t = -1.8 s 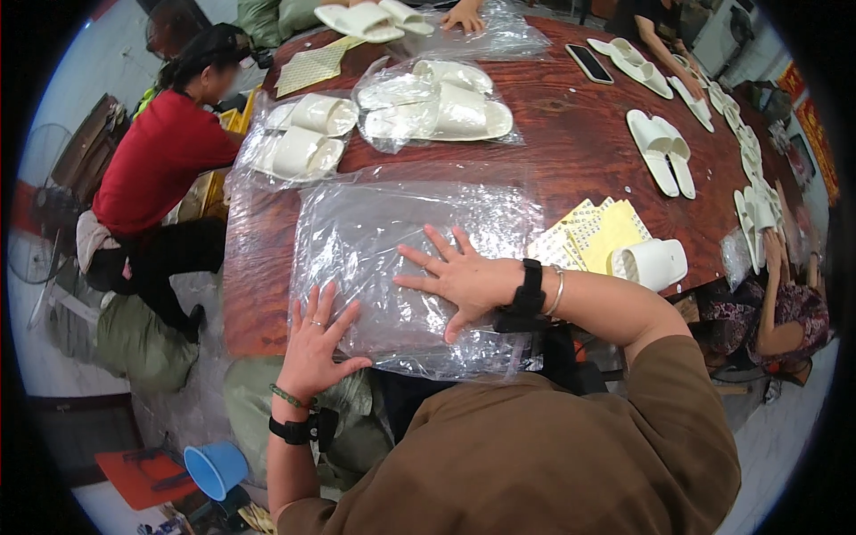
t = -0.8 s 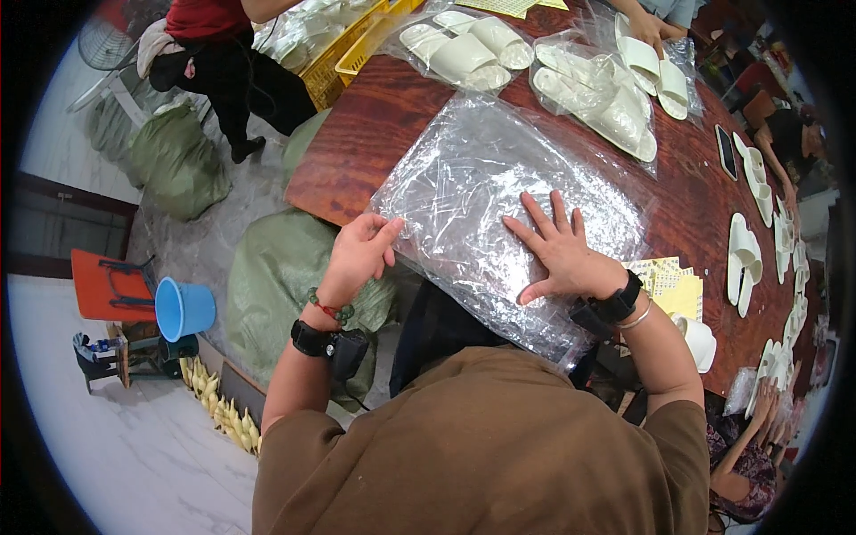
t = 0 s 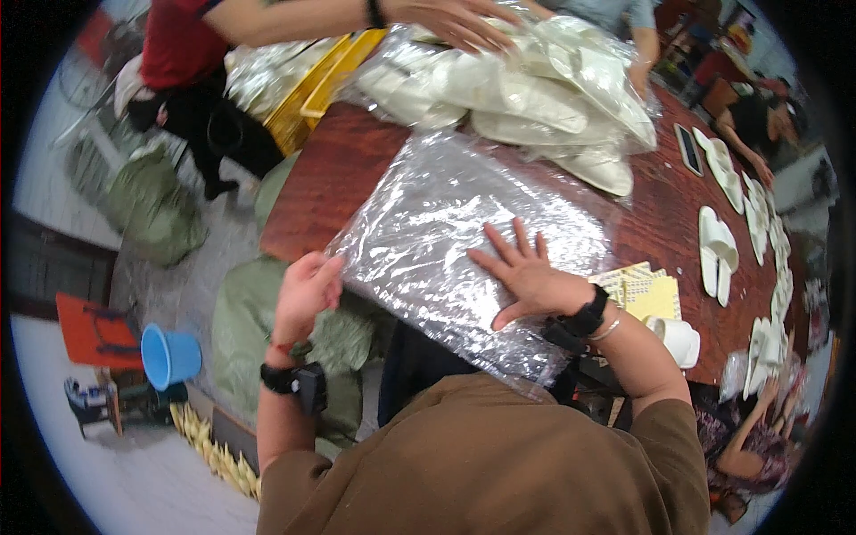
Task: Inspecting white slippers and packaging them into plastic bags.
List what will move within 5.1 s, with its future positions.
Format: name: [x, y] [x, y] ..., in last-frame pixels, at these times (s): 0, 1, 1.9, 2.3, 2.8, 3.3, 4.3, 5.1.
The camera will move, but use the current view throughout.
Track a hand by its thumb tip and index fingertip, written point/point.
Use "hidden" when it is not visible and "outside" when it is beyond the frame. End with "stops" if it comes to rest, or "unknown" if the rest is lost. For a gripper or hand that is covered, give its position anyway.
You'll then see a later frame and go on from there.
white slipper: hidden [629, 89] [629, 89] [629, 89] [610, 93] [647, 78] [515, 202] [516, 211]
white slipper: hidden hidden hidden hidden [584, 76] [617, 70] [483, 281] [526, 298]
clear plastic bag: hidden [622, 84] [622, 84] [622, 84] [599, 85] [632, 71] [478, 231] [463, 232]
left hand: [339, 260]/[337, 275] [475, 259]/[484, 218] stops
right hand: [497, 335]/[472, 254] [494, 330]/[470, 259] [524, 284]/[512, 241] [604, 136]/[610, 109] [611, 130]/[638, 112] [650, 119]/[675, 96] [533, 292]/[528, 248] [531, 273]/[510, 257]

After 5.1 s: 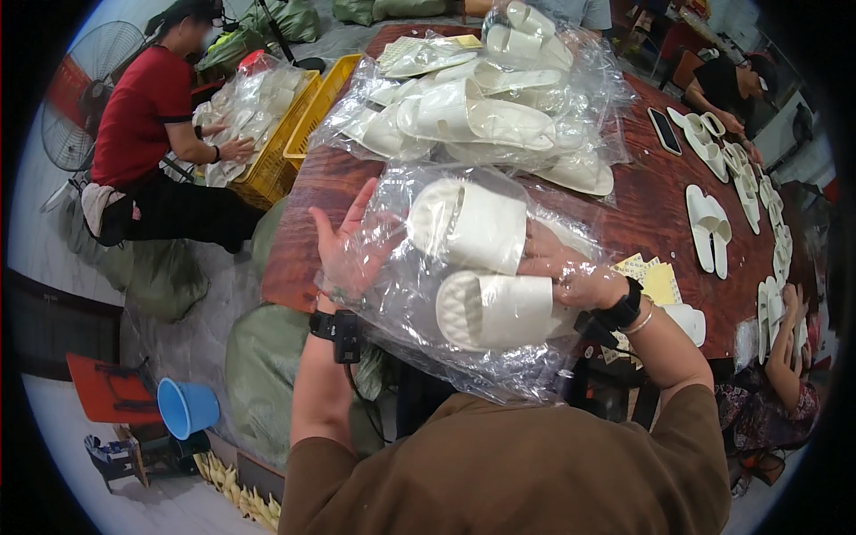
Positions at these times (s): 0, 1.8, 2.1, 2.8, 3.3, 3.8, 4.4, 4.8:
white slipper: [498, 230] [495, 266] [589, 260] [455, 223] [478, 226] [505, 243] stops
white slipper: [522, 310] [480, 331] [593, 319] [447, 301] [461, 306] [471, 311] stops
clear plastic bag: [448, 261] [445, 281] [441, 278] [476, 281] stops
left hand: [305, 208]/[371, 180] [409, 259]/[408, 226] [439, 279]/[422, 221] [364, 212]/[383, 192] [445, 285]/[444, 220] [451, 289]/[446, 224] [450, 283]/[451, 221] [453, 285]/[452, 220]
right hand: [523, 287]/[500, 274] [491, 310]/[475, 285] [605, 295]/[583, 274] [457, 296]/[465, 246] [473, 292]/[470, 253] [543, 273]/[541, 263] [503, 323]/[500, 314] [506, 320]/[503, 312]

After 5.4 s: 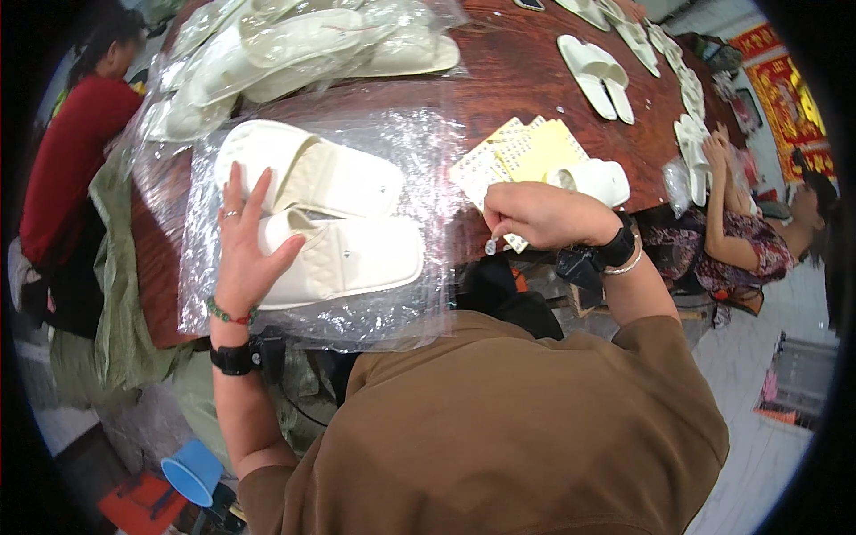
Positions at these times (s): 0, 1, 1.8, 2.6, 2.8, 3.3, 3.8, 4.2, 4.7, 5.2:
bagged pair of white slippers: hidden hidden hidden [328, 133] [328, 133] [356, 95] [396, 84] [397, 100] stops
right hand: [500, 235]/[501, 227] [496, 248]/[493, 225] [391, 193]/[386, 186] [390, 198]/[384, 186] [349, 186]/[359, 190] [414, 103]/[392, 112] [429, 111]/[405, 120] [388, 177]/[384, 169] [394, 187]/[391, 180] [380, 167]/[372, 164]

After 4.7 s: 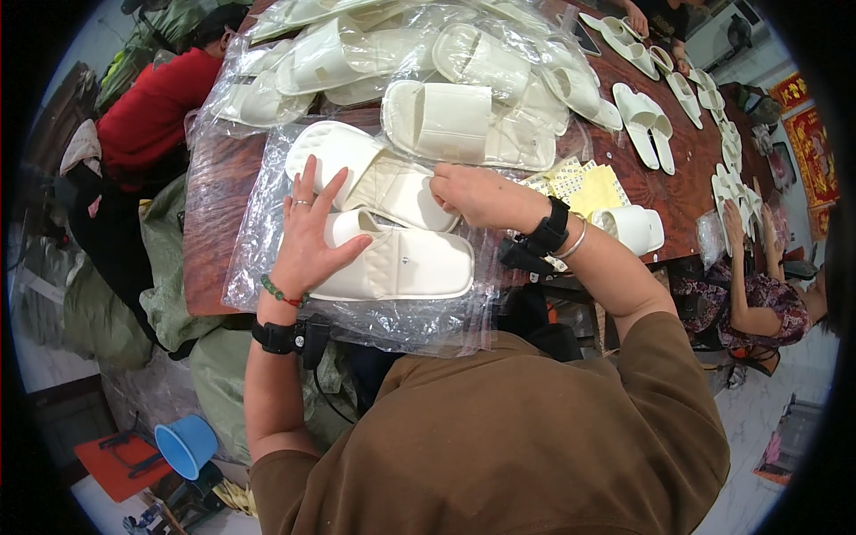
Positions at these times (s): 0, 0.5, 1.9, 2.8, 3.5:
right hand: [452, 207]/[450, 200] [444, 186]/[438, 182] [411, 202]/[409, 181] [428, 225]/[412, 209] [389, 245]/[379, 207]

